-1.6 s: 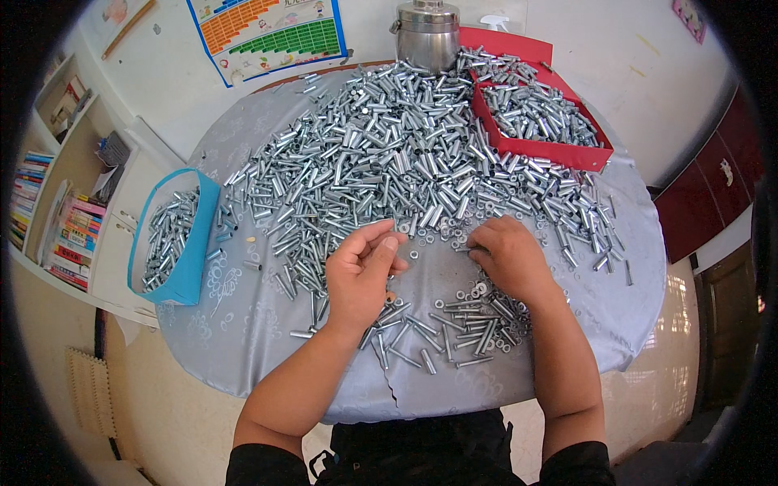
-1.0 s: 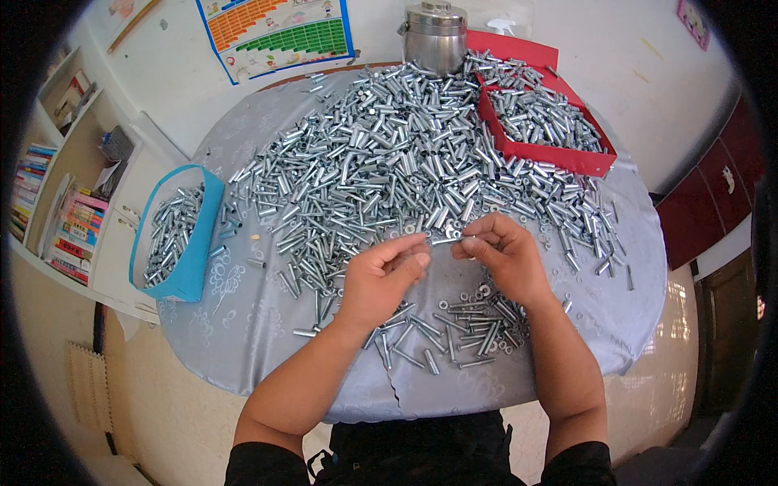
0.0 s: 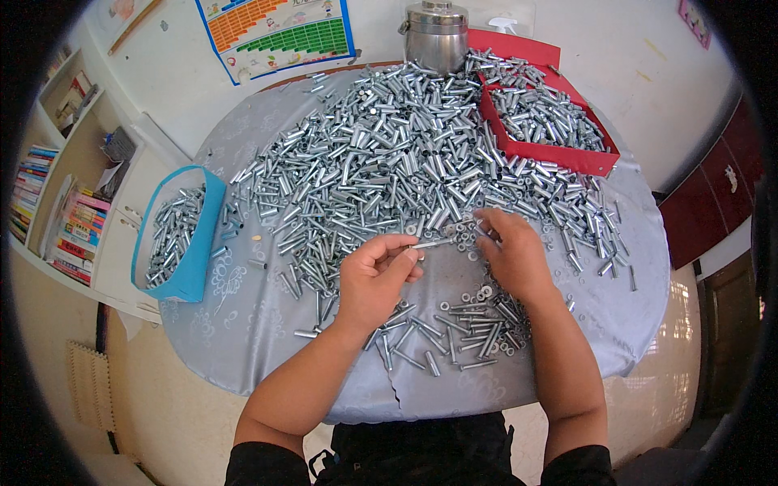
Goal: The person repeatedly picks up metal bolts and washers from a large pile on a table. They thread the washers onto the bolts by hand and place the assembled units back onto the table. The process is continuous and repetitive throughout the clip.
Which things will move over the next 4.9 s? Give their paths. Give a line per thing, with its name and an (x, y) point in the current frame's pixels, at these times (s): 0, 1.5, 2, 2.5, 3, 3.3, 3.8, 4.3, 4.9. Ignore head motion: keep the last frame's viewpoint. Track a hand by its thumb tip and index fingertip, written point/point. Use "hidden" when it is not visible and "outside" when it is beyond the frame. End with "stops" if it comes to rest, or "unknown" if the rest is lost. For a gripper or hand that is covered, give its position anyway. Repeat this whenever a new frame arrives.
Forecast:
silver metal sleeve: hidden (452, 241) (437, 250) (425, 241) (425, 237) (423, 239) (430, 246) stops
right hand: (488, 242)/(482, 221) (468, 244)/(464, 233) (455, 257)/(458, 255) (459, 257)/(456, 246) (459, 258)/(458, 248) (465, 258)/(466, 252) (470, 245)/(470, 241) (461, 254)/(460, 244) (472, 240)/(470, 232)

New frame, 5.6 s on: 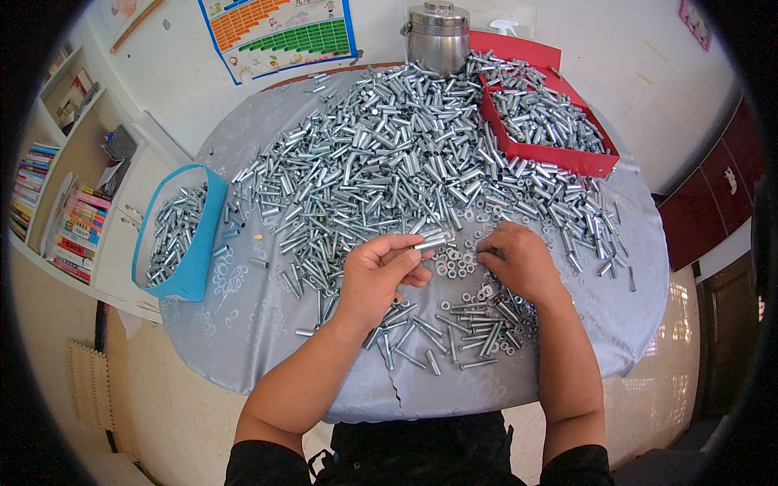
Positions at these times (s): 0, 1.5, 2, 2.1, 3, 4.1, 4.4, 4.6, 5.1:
right hand: (488, 257)/(487, 252) (464, 249)/(459, 243) (476, 250)/(475, 241) (475, 250)/(475, 241) (464, 247)/(461, 249) (462, 260)/(462, 258) (461, 255)/(463, 259) (459, 248)/(459, 248) (460, 256)/(461, 258)

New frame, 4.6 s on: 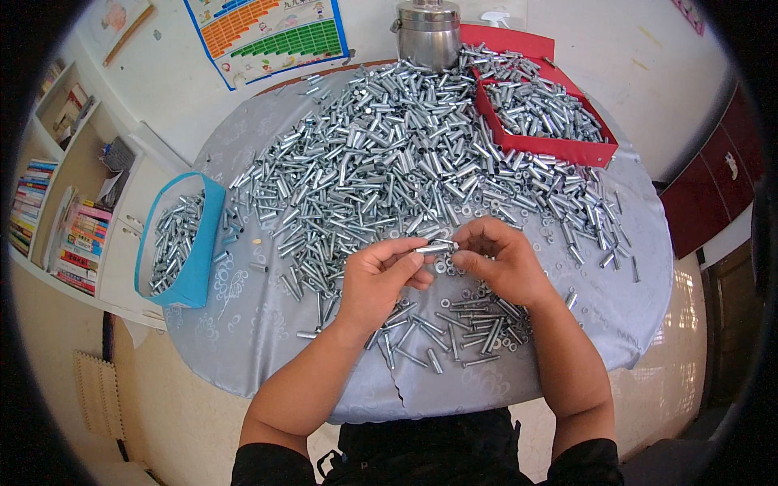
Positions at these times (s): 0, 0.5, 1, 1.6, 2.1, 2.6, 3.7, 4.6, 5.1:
left hand: (417, 255)/(424, 241) (417, 256)/(424, 242) (416, 256)/(424, 242) (418, 258)/(426, 246) (422, 261)/(429, 246) (398, 242)/(402, 229) (396, 243)/(400, 233) (405, 247)/(407, 236) (404, 247)/(407, 238)
right hand: (456, 245)/(456, 245) (458, 253)/(459, 255) (455, 261)/(455, 254) (458, 257)/(456, 248) (457, 251)/(453, 244) (487, 221)/(474, 219) (459, 257)/(455, 241) (462, 250)/(457, 231) (470, 238)/(463, 228)

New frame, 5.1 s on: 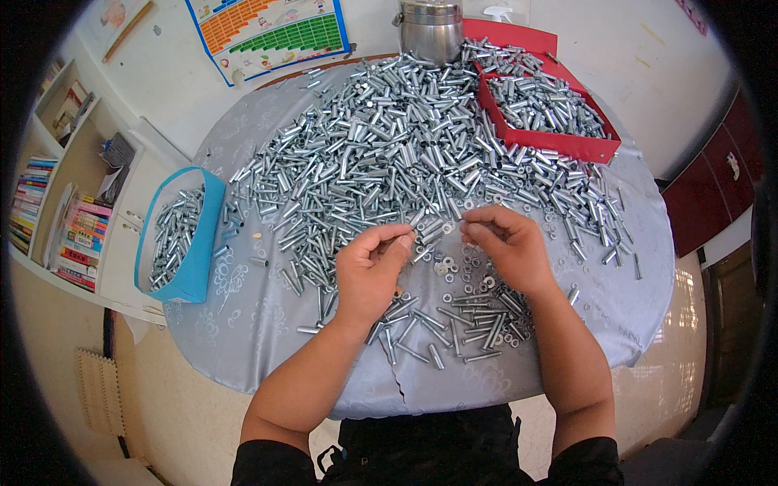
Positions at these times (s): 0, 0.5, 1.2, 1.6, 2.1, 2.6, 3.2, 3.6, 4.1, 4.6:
silver metal bolt: (423, 254) (423, 255) (416, 234) (425, 237) (429, 236) (428, 237) (431, 243) (422, 240) (426, 240) (428, 241)
silver metal sleeve: hidden hidden hidden hidden (461, 221) (460, 224) (436, 242) stops
left hand: (406, 241)/(409, 232) (415, 267)/(414, 255) (406, 246)/(401, 237) (412, 249)/(408, 240) (415, 249)/(411, 245) (415, 251)/(411, 246) (427, 260)/(427, 235) (421, 252)/(422, 236) stops
right hand: (472, 233)/(465, 222) (470, 238)/(462, 226) (453, 256)/(442, 239) (464, 242)/(452, 215) (472, 225)/(468, 211) (471, 227)/(466, 213) (458, 247)/(457, 234) (464, 255)/(460, 244) (463, 262)/(461, 253) (458, 246)/(458, 238)

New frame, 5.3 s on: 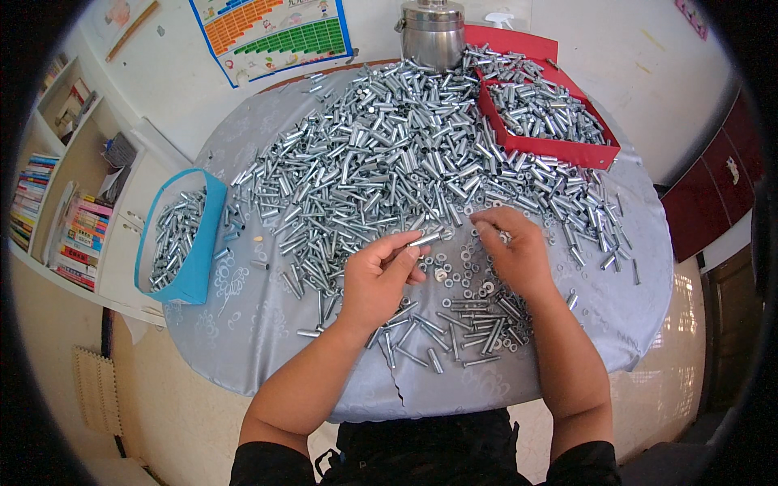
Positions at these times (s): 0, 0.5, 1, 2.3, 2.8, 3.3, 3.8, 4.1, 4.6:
silver metal bolt: (422, 241) (425, 244) (427, 243) (424, 243) (425, 243) (430, 247) (431, 247) (432, 250) (436, 253)
silver metal sleeve: (424, 239) (427, 243) (429, 243) (426, 243) (428, 242) (432, 245) (433, 245) (435, 248) (440, 253)
small metal washer: (440, 236) (443, 239) (444, 239) (442, 239) (444, 240) (448, 243) (449, 244) (451, 246) (457, 252)
left hand: (414, 252)/(419, 235) (417, 252)/(423, 237) (417, 253)/(422, 238) (415, 252)/(420, 237) (416, 253)/(420, 238) (420, 255)/(425, 240) (420, 254)/(426, 242) (421, 257)/(428, 243) (424, 260)/(431, 246)
right hand: (482, 229)/(478, 218) (473, 252)/(473, 244) (467, 239)/(469, 234) (459, 265)/(459, 253) (460, 253)/(463, 244) (458, 250)/(459, 237) (455, 252)/(458, 241) (455, 254)/(457, 242) (458, 249)/(461, 258)

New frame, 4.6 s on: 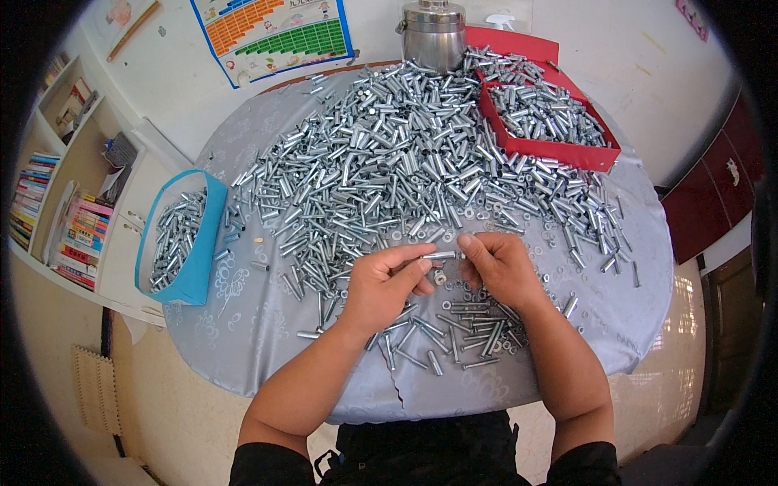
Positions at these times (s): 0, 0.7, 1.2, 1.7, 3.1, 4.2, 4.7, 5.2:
right hand: (458, 251)/(461, 260) (457, 255)/(458, 254) (457, 255)/(458, 251) (458, 249)/(456, 249) (524, 200)/(508, 179) (494, 217)/(485, 216) (476, 234)/(471, 225) (458, 259)/(444, 238)

